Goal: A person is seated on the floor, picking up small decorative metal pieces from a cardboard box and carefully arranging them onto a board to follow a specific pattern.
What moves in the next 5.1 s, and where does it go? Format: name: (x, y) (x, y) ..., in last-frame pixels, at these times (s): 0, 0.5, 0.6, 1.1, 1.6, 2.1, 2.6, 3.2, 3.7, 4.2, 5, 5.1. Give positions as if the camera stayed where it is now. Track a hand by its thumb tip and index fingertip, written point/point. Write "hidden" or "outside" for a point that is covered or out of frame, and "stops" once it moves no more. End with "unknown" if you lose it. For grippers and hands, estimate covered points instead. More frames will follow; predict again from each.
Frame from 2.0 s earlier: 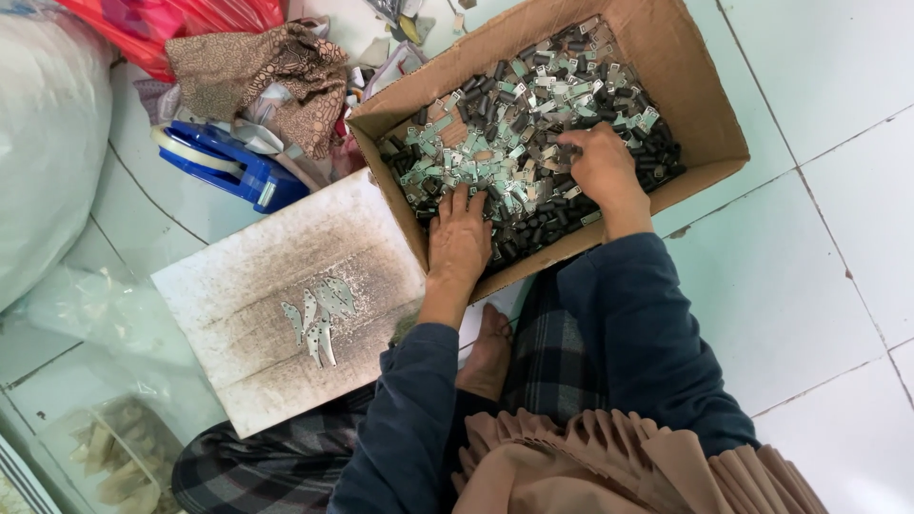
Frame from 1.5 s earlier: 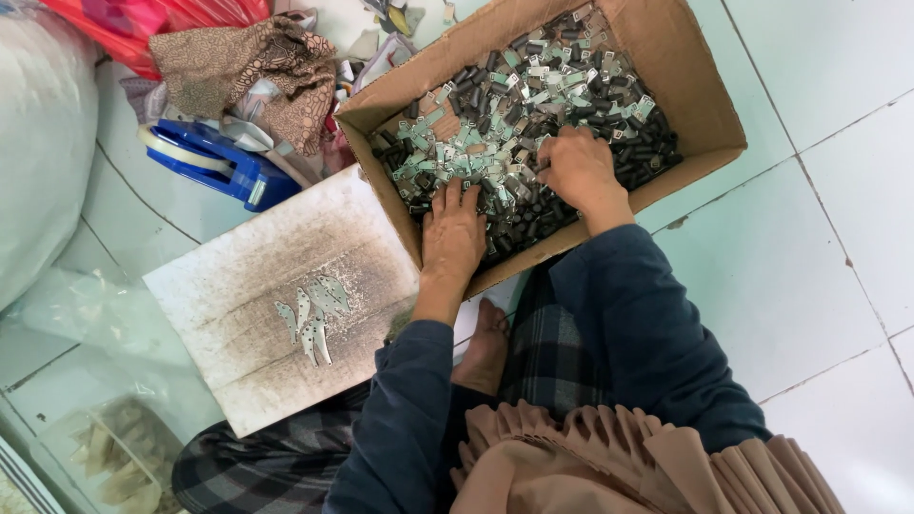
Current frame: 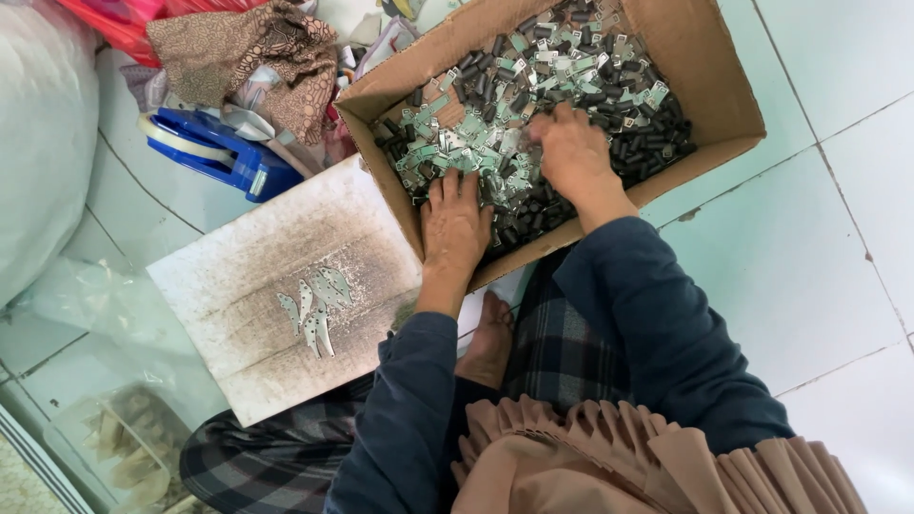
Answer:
pointed silver metal plate with holes: hidden hidden hidden hidden hidden hidden (476, 188) (365, 303) (359, 310) (352, 317) stops
left hand: (490, 211)/(474, 173) (454, 213)/(444, 162) (453, 214)/(441, 160) (483, 213)/(488, 207) (464, 198)/(461, 150) (463, 188)/(473, 155) (430, 230)/(432, 199) (336, 349)/(330, 334) (376, 295)/(381, 278) (461, 213)/(467, 217) (431, 149)/(447, 109) (431, 153)/(450, 110)
right hand: (539, 156)/(537, 143) (501, 200)/(481, 151) (511, 174)/(497, 137) (566, 121)/(541, 97) (505, 202)/(501, 196) (516, 158)/(522, 150) (482, 204)/(478, 193) (365, 321)/(358, 296) (443, 243)/(429, 231) (517, 192)/(503, 197) (493, 203)/(482, 190) (515, 183)/(506, 175)

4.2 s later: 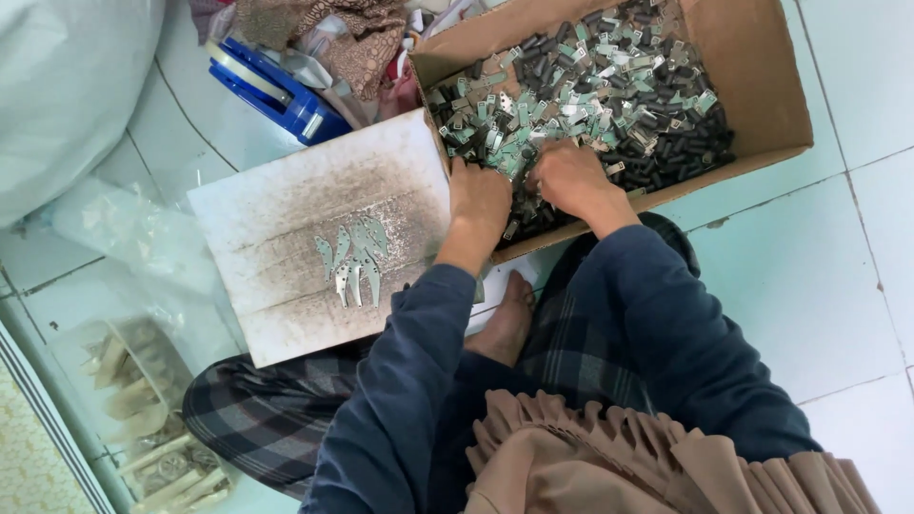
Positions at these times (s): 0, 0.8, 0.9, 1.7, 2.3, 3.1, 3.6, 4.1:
curved silver metal plate with holes: hidden hidden hidden hidden hidden hidden (506, 194) (465, 187)
left hand: (488, 190)/(492, 195) (478, 115)/(501, 76) (477, 119)/(505, 77) (474, 120)/(501, 91) (477, 119)/(505, 94) (481, 121)/(507, 99) (481, 122)/(506, 99) (457, 176)/(463, 152)
right hand: (548, 175)/(532, 179) (523, 183)/(514, 169) (548, 166)/(540, 157) (538, 160)/(535, 151) (518, 212)/(523, 193) (495, 222)/(498, 215) (517, 189)/(516, 185) (482, 189)/(477, 183)

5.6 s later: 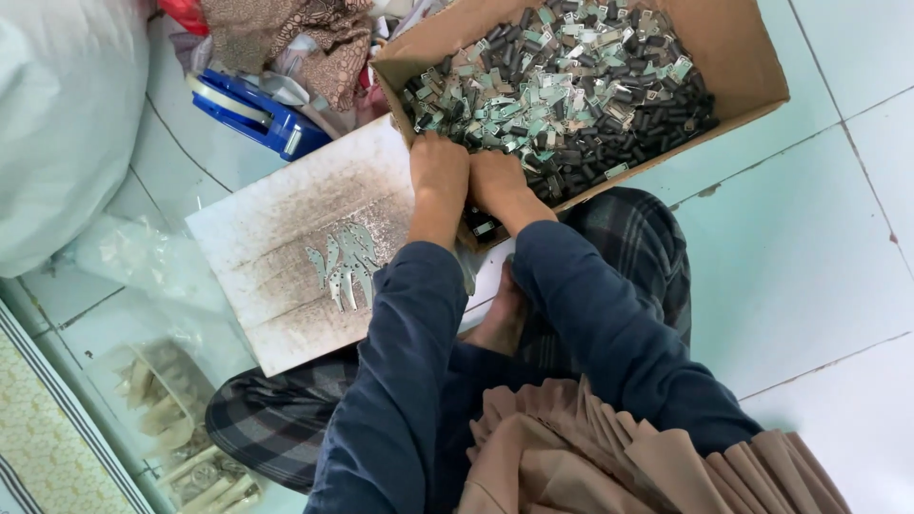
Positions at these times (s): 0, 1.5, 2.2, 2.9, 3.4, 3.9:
tapered silver metal plate: hidden (473, 146) (408, 209) (342, 302) (332, 310) (332, 310)
left hand: (450, 160)/(449, 164) (465, 142)/(465, 142) (400, 216)/(395, 191) (363, 324)/(363, 309) (372, 321)/(364, 299) (319, 364)/(303, 343)
right hand: (470, 176)/(475, 184) (483, 150)/(482, 143) (469, 176)/(465, 162) (372, 261)/(365, 249) (361, 240)/(358, 233) (357, 242)/(353, 227)

